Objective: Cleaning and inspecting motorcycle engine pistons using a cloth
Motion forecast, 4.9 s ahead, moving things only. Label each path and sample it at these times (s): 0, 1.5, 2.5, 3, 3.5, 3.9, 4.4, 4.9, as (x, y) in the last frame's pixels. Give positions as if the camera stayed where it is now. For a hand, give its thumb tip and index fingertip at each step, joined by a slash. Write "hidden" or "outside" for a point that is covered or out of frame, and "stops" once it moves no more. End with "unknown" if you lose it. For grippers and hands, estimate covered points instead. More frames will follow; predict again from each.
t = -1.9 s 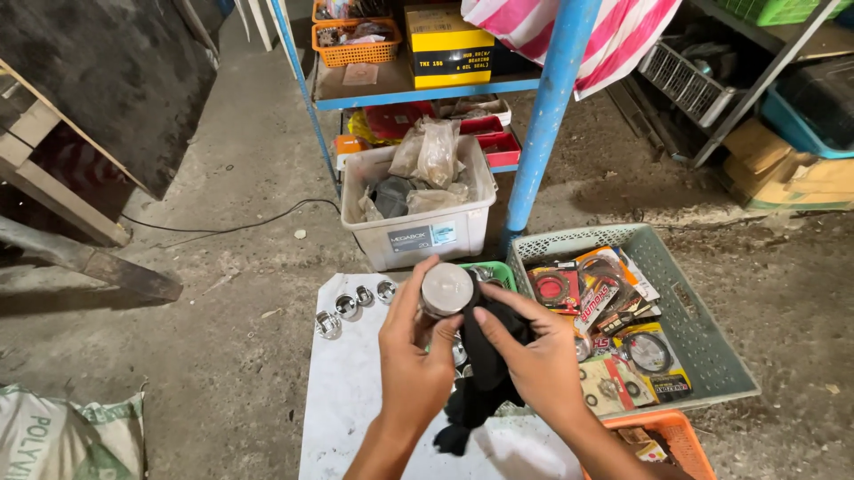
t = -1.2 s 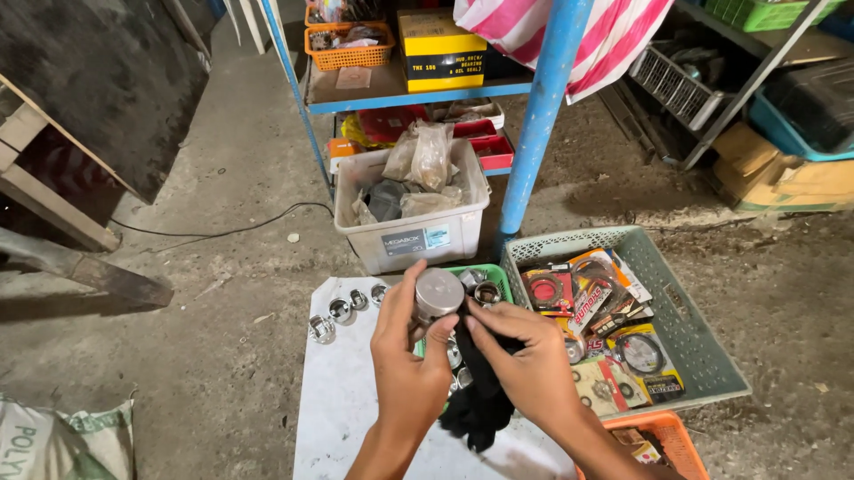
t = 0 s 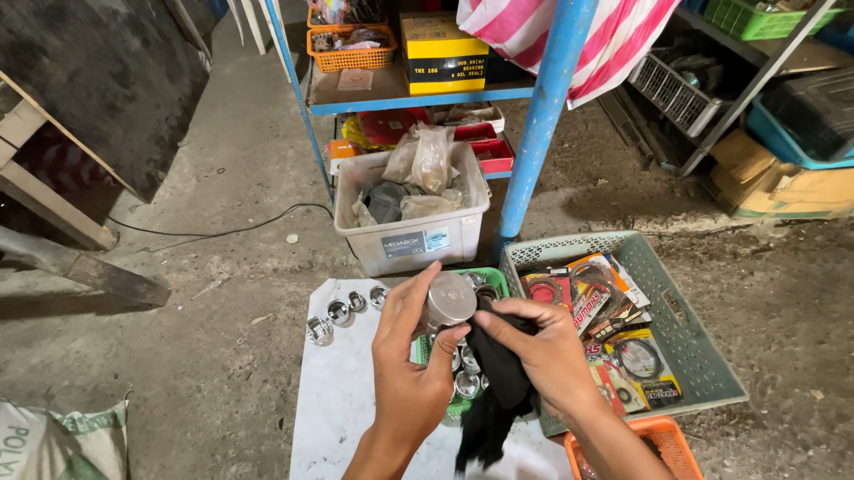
silver metal piston: (450, 301) (448, 299) (448, 298) (453, 303) (457, 306) (470, 322) (476, 342) (450, 322)
black cloth: (496, 376) (502, 370) (501, 389) (501, 390) (507, 396) (516, 387) (513, 375) (503, 372)
left hand: (466, 329)/(443, 267) (466, 333)/(440, 273) (462, 332)/(439, 272) (458, 338)/(451, 272) (462, 338)/(459, 277) (465, 340)/(469, 285) (469, 334)/(481, 314) (456, 316)/(449, 299)
right hand: (486, 323)/(484, 315) (485, 324)/(479, 311) (483, 333)/(473, 320) (478, 341)/(466, 333) (485, 338)/(470, 324) (504, 327)/(487, 312) (503, 322)/(489, 319) (478, 338)/(472, 317)

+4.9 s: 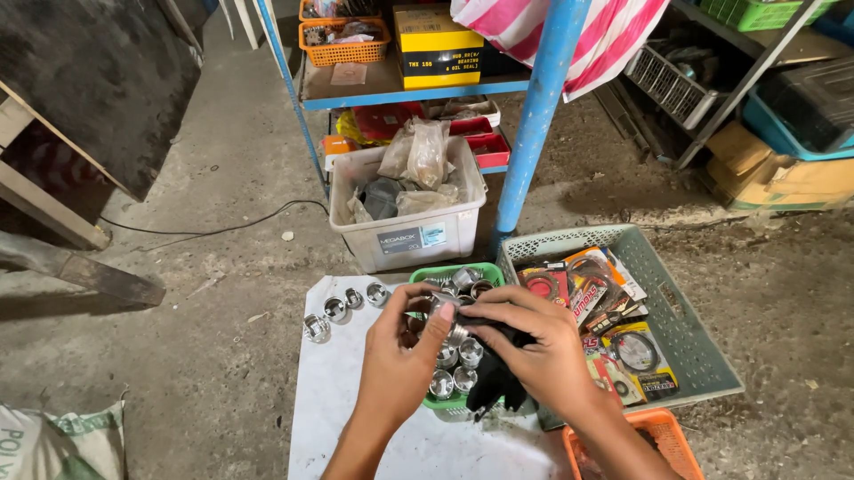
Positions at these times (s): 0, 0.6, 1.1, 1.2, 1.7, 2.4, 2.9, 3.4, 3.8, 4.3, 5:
silver metal piston: (444, 317) (432, 312) (437, 314) (437, 314) (443, 319) (439, 315) (430, 303) (445, 318) (439, 302) (434, 302) (440, 292)
black cloth: (498, 367) (488, 365) (493, 367) (493, 368) (498, 371) (500, 373) (475, 389) (479, 379) (478, 359) (465, 364) (491, 337)
left hand: (450, 311)/(444, 294) (445, 306)/(423, 288) (450, 311)/(431, 289) (452, 312)/(432, 290) (461, 316)/(438, 294) (457, 313)/(440, 293) (428, 295)/(414, 292) (438, 312)/(434, 296) (434, 301)/(442, 285) (430, 310)/(428, 280) (460, 321)/(436, 261)
right hand: (473, 333)/(467, 312) (461, 337)/(454, 324) (469, 328)/(466, 317) (470, 326)/(465, 315) (480, 318)/(470, 303) (482, 318)/(472, 310) (456, 343)/(449, 330) (481, 313)/(473, 302) (486, 319)/(476, 276) (478, 311)/(458, 277) (519, 305)/(524, 280)

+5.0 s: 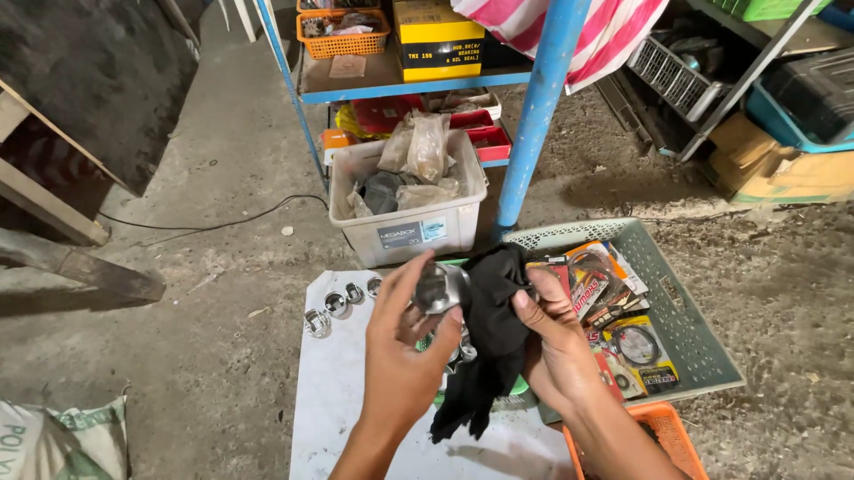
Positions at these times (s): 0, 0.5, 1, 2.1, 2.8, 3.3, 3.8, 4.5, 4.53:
silver metal piston: (439, 288) (450, 304) (450, 292) (447, 295) (437, 293) (437, 294) (449, 305) stops
black cloth: (491, 333) (496, 335) (480, 318) (456, 362) (470, 348) (475, 373) (502, 341) (490, 386) (492, 387)
left hand: (459, 318)/(435, 257) (468, 341)/(452, 272) (467, 330)/(442, 267) (446, 317)/(443, 266) (445, 317)/(432, 262) (440, 314)/(432, 264) (453, 330)/(450, 276) stops
right hand: (519, 301)/(524, 276) (516, 322)/(513, 239) (506, 309)/(497, 271) (493, 338)/(464, 271) (478, 316)/(461, 290) (471, 326)/(464, 289) (481, 329)/(482, 298) (486, 328)/(482, 276) (490, 324)/(482, 276)

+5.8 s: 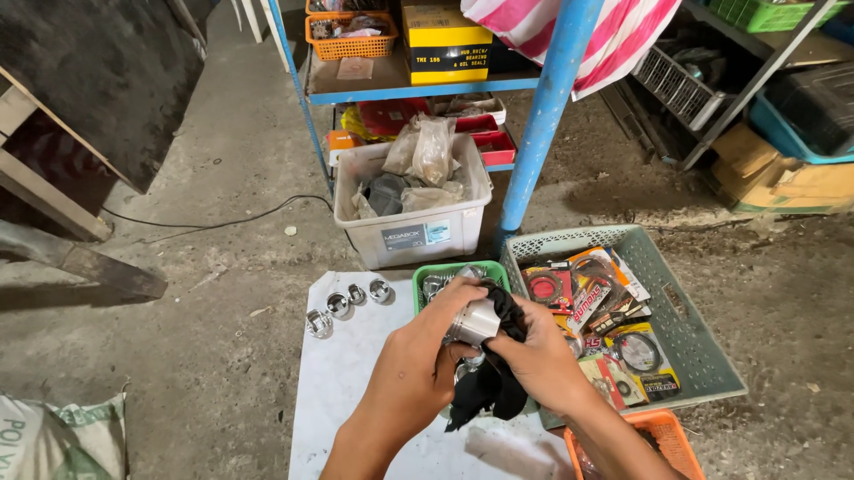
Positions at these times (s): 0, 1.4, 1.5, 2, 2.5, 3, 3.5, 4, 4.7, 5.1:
silver metal piston: (474, 321) (480, 334) (476, 332) (445, 312) (459, 328) (472, 339) (469, 327) (515, 384) (509, 382) (480, 345)
black cloth: (494, 367) (492, 372) (492, 370) (498, 339) (494, 369) (495, 352) (521, 342) (544, 365) (534, 407) (514, 409)
left hand: (456, 357)/(482, 293) (464, 361)/(491, 308) (460, 361)/(486, 303) (455, 344)/(460, 281) (453, 360)/(476, 295) (452, 357)/(482, 308) (488, 332)/(457, 282) (494, 358)/(480, 304) (494, 369)/(480, 319) (478, 369)/(464, 332)
right hand: (488, 341)/(471, 312) (485, 337)/(474, 308) (484, 333)/(473, 310) (498, 335)/(487, 304) (496, 341)/(492, 315) (479, 334)/(469, 295) (490, 333)/(507, 310) (538, 362)/(527, 346) (525, 374)/(518, 362) (502, 374)/(517, 382)

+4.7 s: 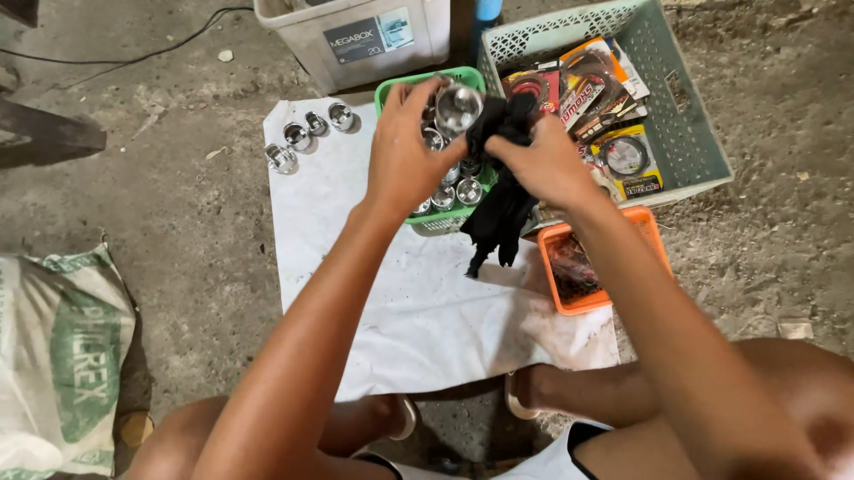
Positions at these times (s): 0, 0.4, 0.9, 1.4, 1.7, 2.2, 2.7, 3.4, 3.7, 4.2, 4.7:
silver metal piston: (458, 109) (449, 123) (431, 110) (394, 117) stops
black cloth: (504, 180) (494, 203) (480, 206) (369, 168) (373, 176) (380, 183) (381, 185) (389, 182) (390, 178) (343, 117) (335, 44)
silver metal piston: (342, 117) (342, 117) (342, 117) (342, 117) (342, 117) (342, 117) (342, 117) (360, 113) (361, 110) (308, 92) (280, 57)
left hand: (461, 141)/(443, 82) (456, 165)/(440, 128) (452, 167)/(452, 140) (329, 148)/(320, 133) (335, 147)/(328, 134) (344, 152)/(340, 136) (343, 146)/(343, 134) (350, 131)/(349, 106) (357, 131)/(351, 99) (330, 119)/(302, 76) (328, 79)/(295, 35)
right hand: (496, 146)/(490, 137) (482, 171)/(498, 180) (462, 172)/(488, 184) (348, 153)/(362, 159) (343, 148)/(356, 156) (347, 144)/(358, 148) (358, 141)/(364, 142) (370, 135)/(372, 136) (371, 130)/(374, 133) (333, 77)/(337, 96) (327, 33)/(333, 9)

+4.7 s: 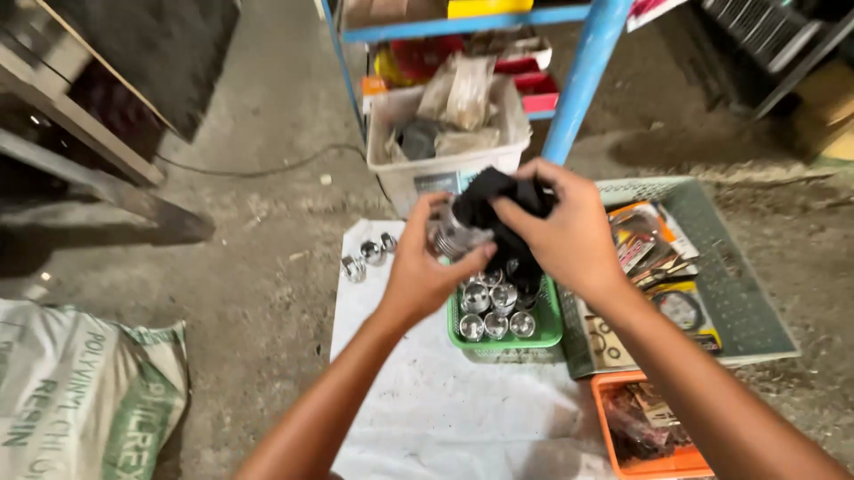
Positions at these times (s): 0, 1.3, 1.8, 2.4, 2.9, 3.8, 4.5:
black cloth: (504, 220) (605, 338) (584, 321) (638, 232) (580, 299) (619, 231) (614, 328)
silver metal piston: (455, 233) (642, 265) (654, 267) (549, 194) (605, 221) (578, 188) (613, 230)
left hand: (495, 256)/(459, 198) (603, 284)/(614, 190) (618, 277)/(607, 172) (507, 194)/(508, 125) (579, 248)/(561, 153) (570, 223)/(538, 132) (579, 270)/(605, 179)
right hand: (499, 210)/(508, 188) (577, 288)/(563, 259) (561, 295)/(555, 283) (674, 184)/(643, 185) (596, 238)/(576, 290) (652, 207)/(612, 194) (565, 288)/(551, 244)

